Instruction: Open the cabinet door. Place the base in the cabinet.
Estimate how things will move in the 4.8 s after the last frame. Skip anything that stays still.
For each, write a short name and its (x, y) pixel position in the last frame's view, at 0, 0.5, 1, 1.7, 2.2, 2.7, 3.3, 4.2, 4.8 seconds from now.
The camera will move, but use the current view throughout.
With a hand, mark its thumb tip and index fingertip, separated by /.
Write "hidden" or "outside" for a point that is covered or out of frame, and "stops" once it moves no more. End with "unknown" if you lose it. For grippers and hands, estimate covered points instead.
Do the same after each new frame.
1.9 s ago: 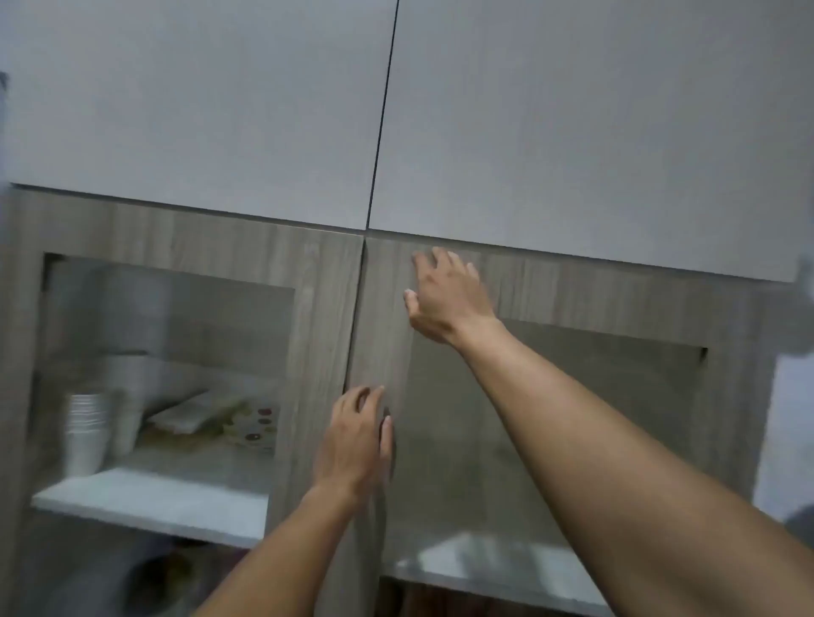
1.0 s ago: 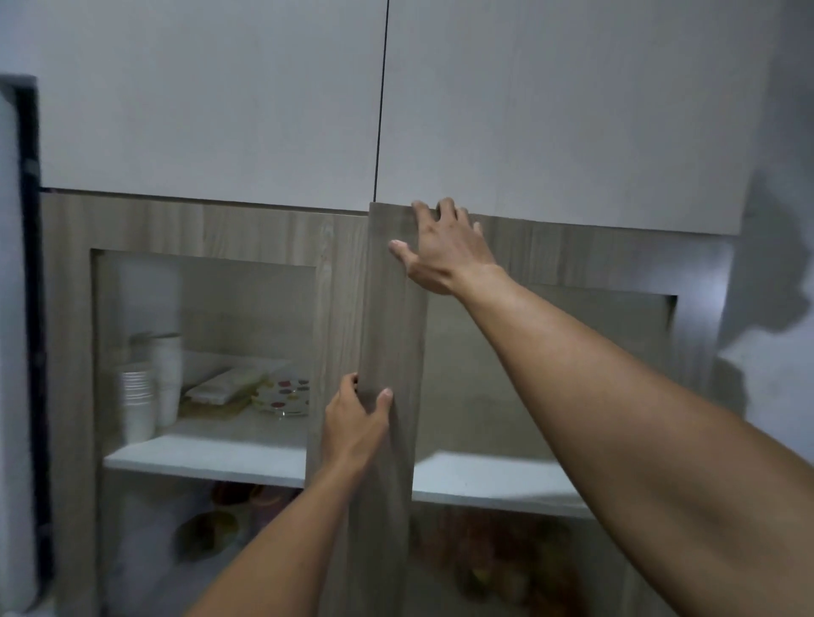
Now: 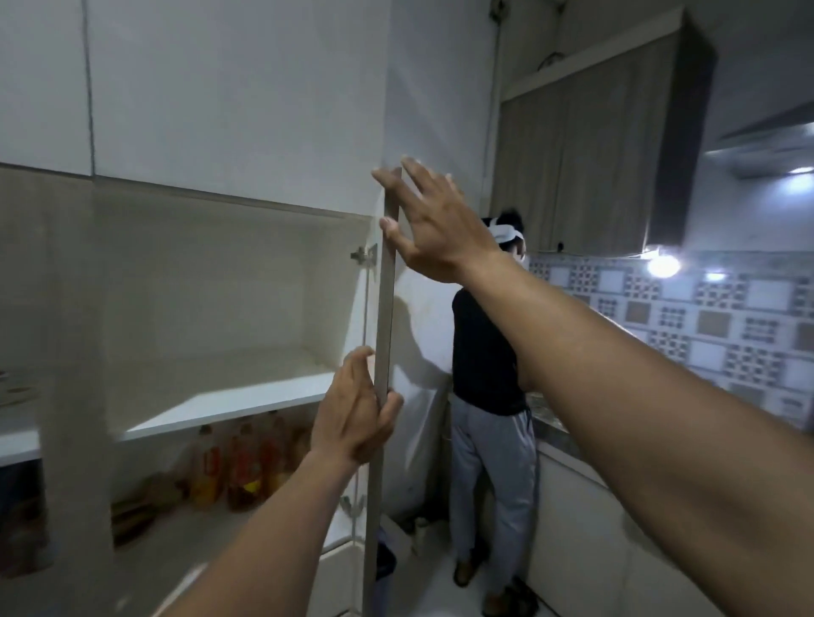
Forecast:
glass-paneled cabinet door: (380, 407) (445, 409) (462, 411) (471, 409) (406, 370) stops
left hand: (395, 390)/(375, 353) (547, 390)/(505, 327) (592, 374)/(551, 322) (579, 347)/(545, 314) (380, 345)/(356, 311) (80, 408)/(30, 369) outside outside outside
right hand: (386, 219)/(382, 172) (548, 246)/(542, 210) (595, 265)/(588, 230) (586, 264)/(576, 233) (423, 304)/(421, 269) (146, 357)/(143, 311) outside outside outside

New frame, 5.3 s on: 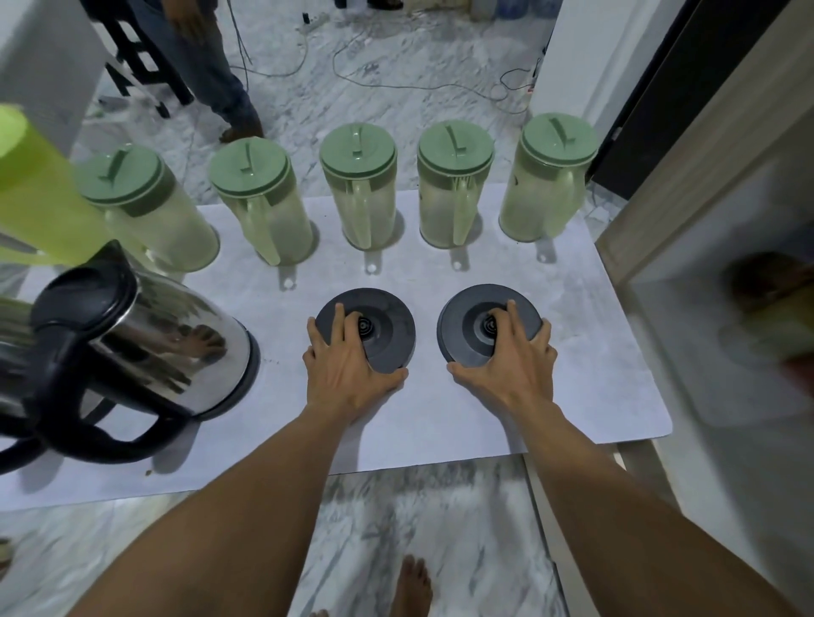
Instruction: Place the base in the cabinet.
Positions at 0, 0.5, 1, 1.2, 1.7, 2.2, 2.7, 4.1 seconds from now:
round black kettle base: (364, 331) (365, 320) (380, 313) (408, 319) hidden hidden hidden hidden
round black kettle base: (490, 328) (506, 327) (599, 374) (753, 531) hidden hidden hidden hidden
left hand: (405, 373)/(355, 315) (408, 367)/(360, 303) (424, 398)/(385, 276) (451, 443)/(421, 250) unknown
right hand: (453, 367)/(491, 318) (462, 366)/(509, 313) (515, 413)/(605, 353) (587, 531)/(757, 465) unknown

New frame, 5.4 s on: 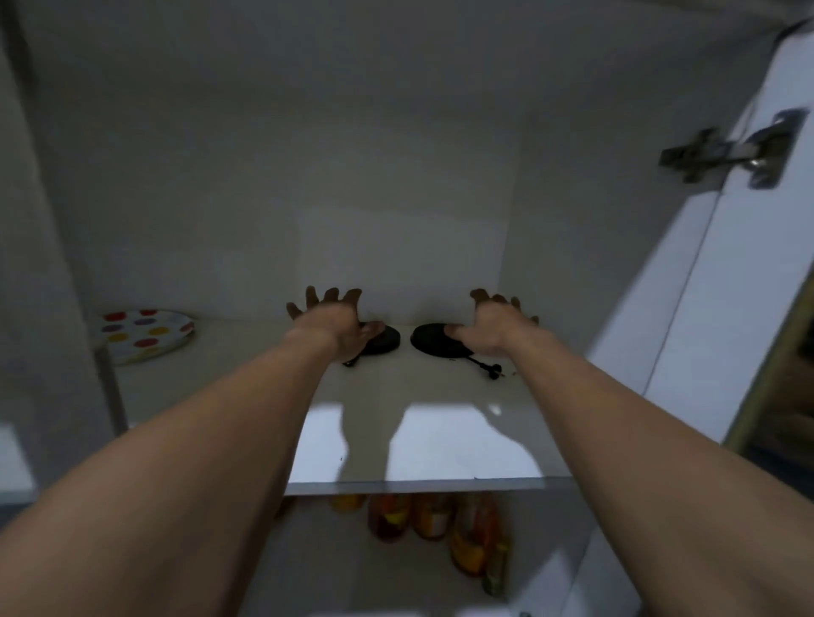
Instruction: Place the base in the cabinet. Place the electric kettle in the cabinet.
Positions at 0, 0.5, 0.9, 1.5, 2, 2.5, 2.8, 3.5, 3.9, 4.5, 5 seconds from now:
left hand: (381, 318)/(356, 284) (331, 356)/(282, 279) unknown
right hand: (445, 325)/(475, 292) (415, 357)/(462, 292) outside/(317, 415) unknown

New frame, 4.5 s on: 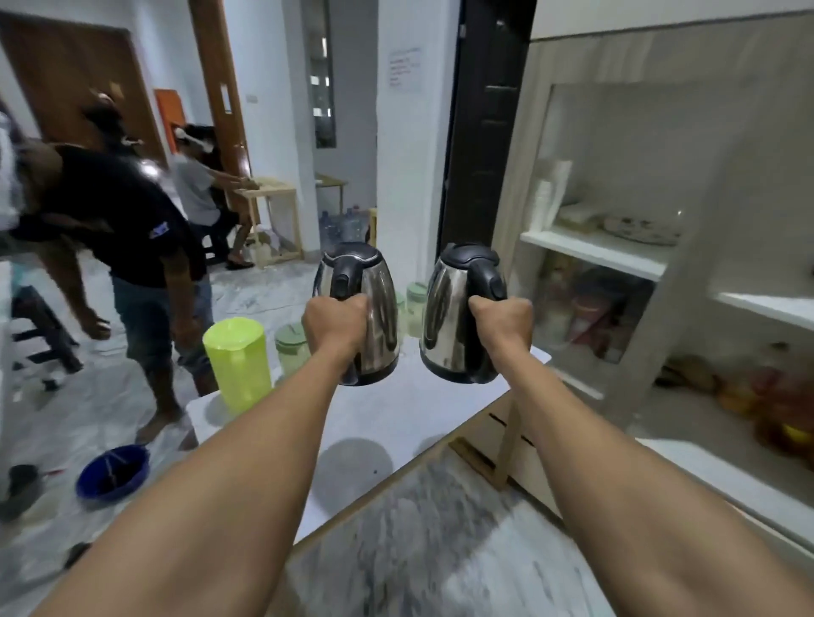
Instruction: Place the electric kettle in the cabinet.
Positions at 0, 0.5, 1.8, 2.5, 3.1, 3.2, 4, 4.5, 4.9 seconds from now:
steel electric kettle with silver-rimmed lid: (355, 312) (518, 273) outside outside outside outside outside outside outside
steel electric kettle with black lid: (463, 313) (651, 303) outside outside outside outside outside stops
left hand: (364, 297)/(357, 312) (533, 249)/(521, 262) outside outside outside outside outside outside outside
right hand: (471, 301)/(480, 312) (687, 275)/(691, 295) outside outside outside outside outside outside outside

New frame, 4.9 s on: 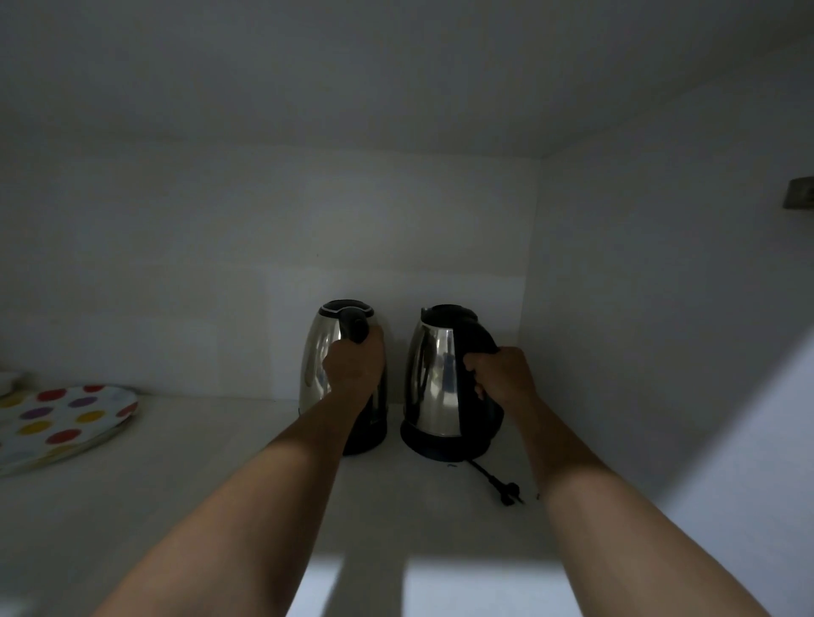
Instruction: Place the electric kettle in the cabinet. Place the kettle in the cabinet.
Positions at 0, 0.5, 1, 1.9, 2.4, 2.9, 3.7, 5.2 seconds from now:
left hand: (373, 325)/(369, 353) (373, 325)/(372, 356) (386, 337)/(384, 367) (356, 320)/(337, 345) (239, 399)/(234, 374) unknown
right hand: (466, 366)/(473, 374) (463, 349)/(473, 359) (461, 346)/(484, 357) (462, 336)/(505, 305) (378, 417)/(444, 362) unknown

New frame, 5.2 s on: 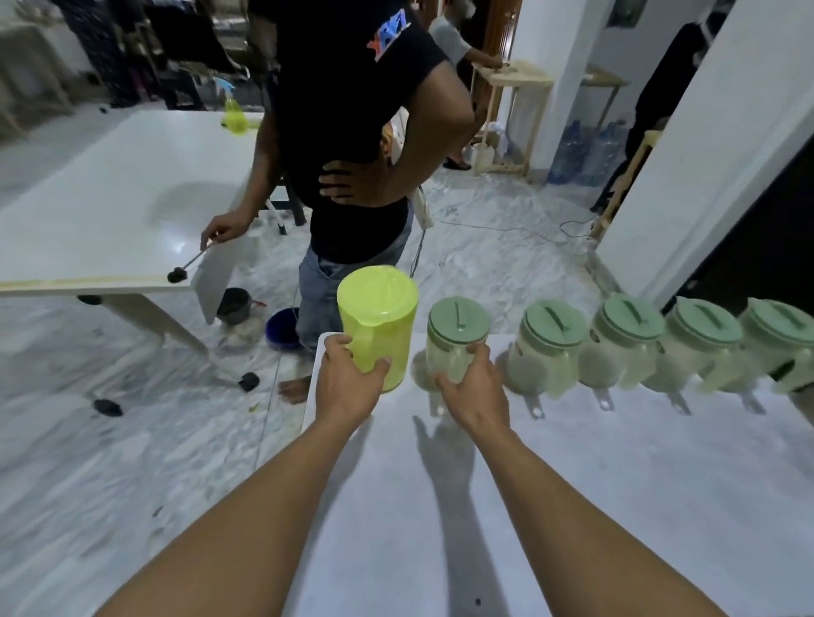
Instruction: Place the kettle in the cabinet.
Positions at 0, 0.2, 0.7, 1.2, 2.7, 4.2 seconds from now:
lime-yellow plastic pitcher: (378, 324) (377, 324) (368, 332) (344, 329) hidden hidden
left hand: (389, 357)/(354, 342) (388, 347)/(374, 353) (367, 341)/(375, 351) (339, 334)/(333, 352) unknown
right hand: (440, 370)/(469, 350) (442, 365)/(466, 362) (451, 363)/(449, 369) (456, 361)/(459, 376) unknown

